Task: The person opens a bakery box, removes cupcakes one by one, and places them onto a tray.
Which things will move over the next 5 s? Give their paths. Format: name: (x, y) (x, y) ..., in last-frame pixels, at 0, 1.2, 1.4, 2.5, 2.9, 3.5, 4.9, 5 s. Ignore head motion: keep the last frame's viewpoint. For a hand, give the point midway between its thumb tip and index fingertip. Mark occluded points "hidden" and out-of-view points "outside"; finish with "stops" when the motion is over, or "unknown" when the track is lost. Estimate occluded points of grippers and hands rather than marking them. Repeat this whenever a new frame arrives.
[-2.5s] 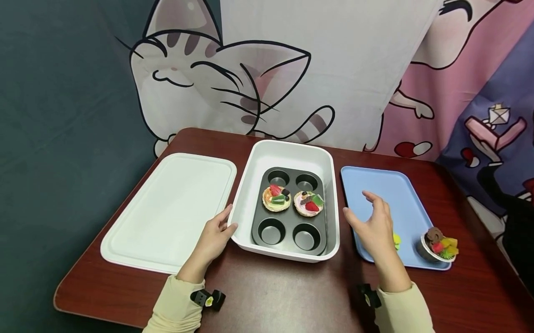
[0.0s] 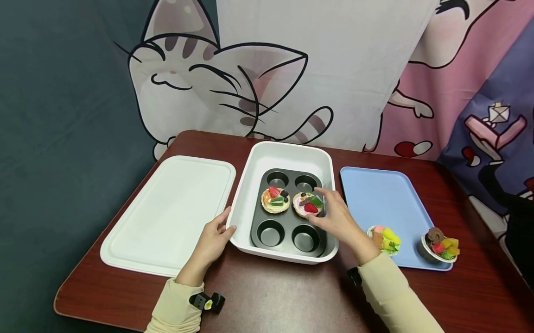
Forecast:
pink frosted cupcake with strawberry: (308, 204) (305, 204) (305, 204) (315, 193) (319, 193) (328, 194) (354, 192) (355, 192)
right hand: (311, 203) (301, 204) (301, 204) (313, 191) (317, 191) (327, 192) (353, 190) (355, 190)

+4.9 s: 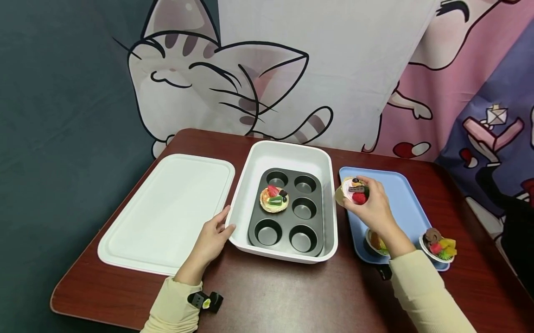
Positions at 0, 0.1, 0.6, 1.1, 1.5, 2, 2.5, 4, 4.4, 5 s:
pink frosted cupcake with strawberry: (353, 192) (354, 192) (362, 194) (369, 197) (375, 198) (382, 199) (394, 199) (421, 205) (423, 208) (414, 219)
right hand: (353, 190) (354, 190) (363, 192) (369, 195) (376, 195) (385, 195) (398, 196) (424, 201) (427, 204) (430, 199)

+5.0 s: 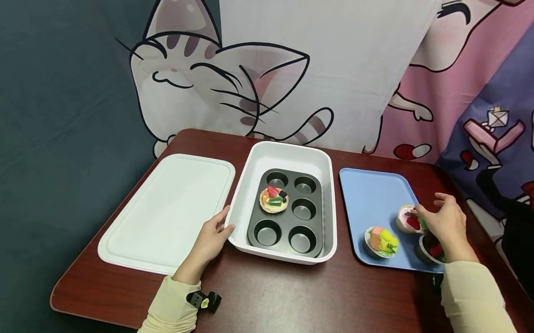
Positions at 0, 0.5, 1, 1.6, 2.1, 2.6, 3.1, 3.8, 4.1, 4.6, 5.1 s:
right hand: (430, 200) (421, 192) (410, 186) (399, 184) (391, 183) (384, 184) (380, 183) (375, 182) (374, 182) (368, 180) (359, 178)

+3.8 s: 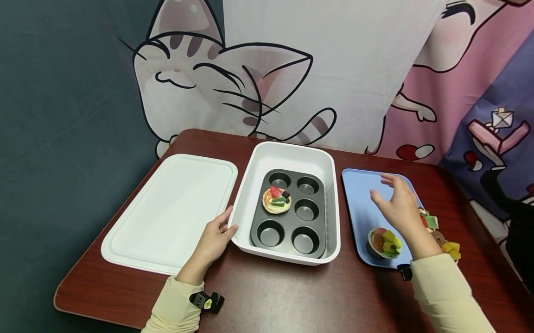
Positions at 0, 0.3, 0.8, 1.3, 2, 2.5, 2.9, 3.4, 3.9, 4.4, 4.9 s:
right hand: (379, 182) (378, 182) (371, 180) (363, 178) (353, 174) (344, 172) (340, 170) (325, 165) (312, 163) (301, 162) (289, 165)

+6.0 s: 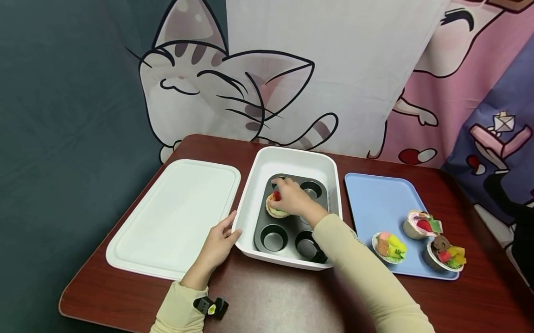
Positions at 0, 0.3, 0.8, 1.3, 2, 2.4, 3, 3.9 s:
cream cupcake with red and green toppings: (279, 204) (279, 203) (278, 205) (278, 202) (284, 192) (294, 190) (310, 190) (336, 188)
right hand: (269, 193) (269, 204) (270, 207) (272, 206) (278, 192) (288, 188) (305, 185) (331, 185)

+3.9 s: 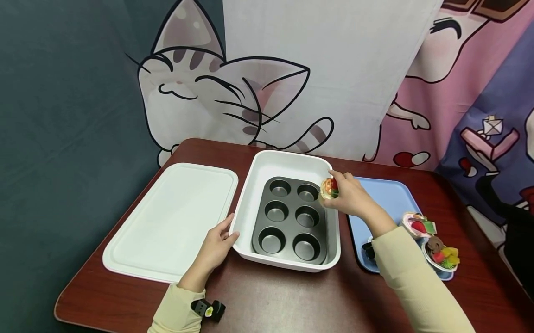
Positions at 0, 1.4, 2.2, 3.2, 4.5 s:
cream cupcake with red and green toppings: (331, 190) (359, 198) (372, 206) (372, 218) (374, 219)
right hand: (327, 186) (357, 193) (370, 198) (370, 213) (372, 196)

